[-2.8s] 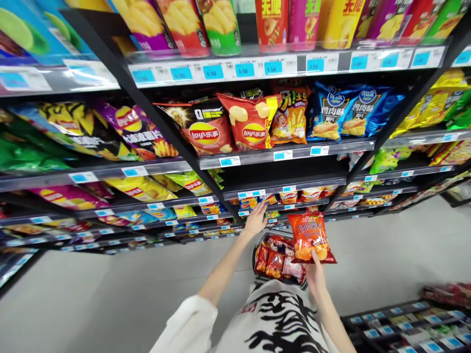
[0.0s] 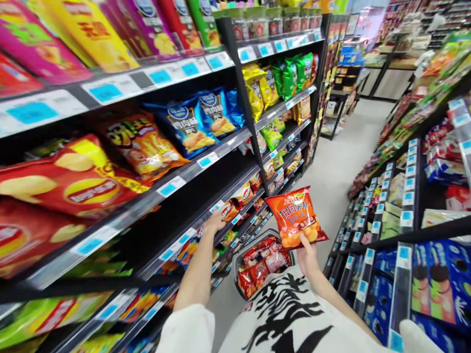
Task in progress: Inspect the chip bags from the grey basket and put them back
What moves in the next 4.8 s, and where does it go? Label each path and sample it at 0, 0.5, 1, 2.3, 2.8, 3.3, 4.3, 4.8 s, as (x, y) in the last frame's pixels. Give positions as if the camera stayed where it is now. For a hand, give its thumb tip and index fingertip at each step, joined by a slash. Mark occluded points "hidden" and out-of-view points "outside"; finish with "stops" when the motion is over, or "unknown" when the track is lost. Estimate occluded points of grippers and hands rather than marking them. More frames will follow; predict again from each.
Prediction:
orange-red chip bag: (296, 218) (293, 217) (293, 218) hidden (253, 214) (251, 231) (220, 165) (219, 158)

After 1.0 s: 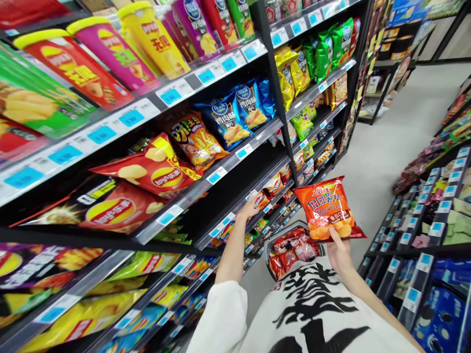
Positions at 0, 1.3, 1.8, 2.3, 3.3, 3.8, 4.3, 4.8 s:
orange-red chip bag: (327, 210) hidden (284, 205) (282, 221) (252, 159) (252, 152) (251, 147) (251, 147)
left hand: (260, 210)/(258, 195) (236, 206)/(235, 202) (237, 206)/(237, 203) (264, 216)/(259, 208) (250, 158)/(244, 155) unknown

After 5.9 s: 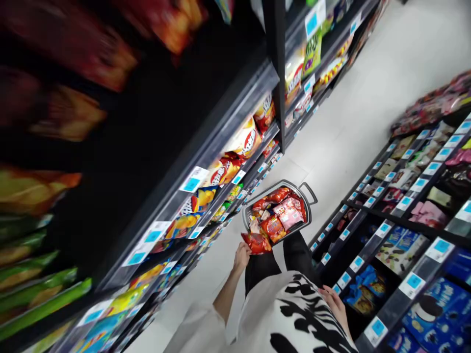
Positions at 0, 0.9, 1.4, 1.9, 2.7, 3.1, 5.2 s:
orange-red chip bag: (256, 242) (254, 302) outside outside outside outside outside
left hand: (255, 242)/(253, 242) (194, 350)/(207, 328) outside outside outside outside outside
right hand: (327, 286)/(323, 287) (272, 330)/(269, 297) outside unknown

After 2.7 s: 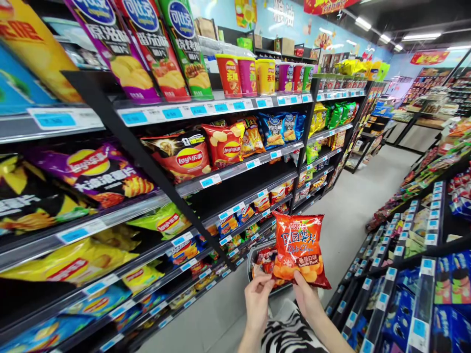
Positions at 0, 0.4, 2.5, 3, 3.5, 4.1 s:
left hand: (274, 277)/(271, 278) (278, 276)/(275, 267) (268, 280)/(267, 289) (270, 278)/(269, 288) (270, 276)/(270, 286) (268, 276)/(268, 284)

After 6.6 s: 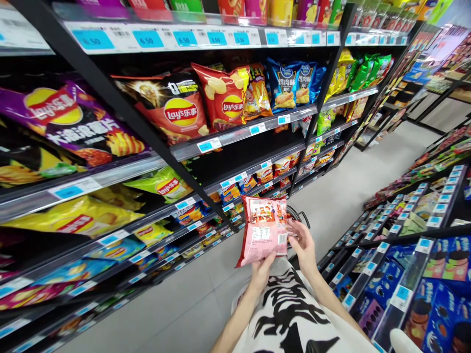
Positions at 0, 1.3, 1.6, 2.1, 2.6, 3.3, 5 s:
orange-red chip bag: (263, 230) (294, 240) (294, 239) (293, 239) (293, 240) (292, 240) (277, 232)
right hand: (290, 238)/(293, 223) (318, 228)/(311, 228) (318, 227)/(311, 230) (319, 226)/(311, 224) (318, 226)/(310, 225) (317, 225)/(310, 227) (299, 229)/(300, 225)

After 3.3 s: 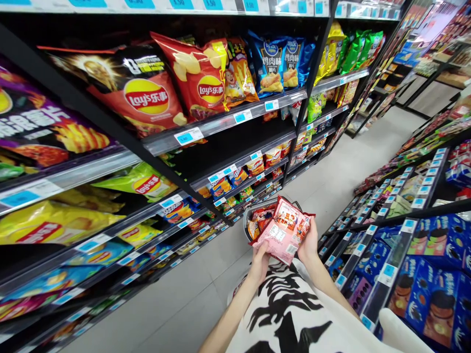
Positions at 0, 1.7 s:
orange-red chip bag: (285, 230) (270, 224)
right hand: (309, 214)/(303, 216) (292, 219)/(293, 215)

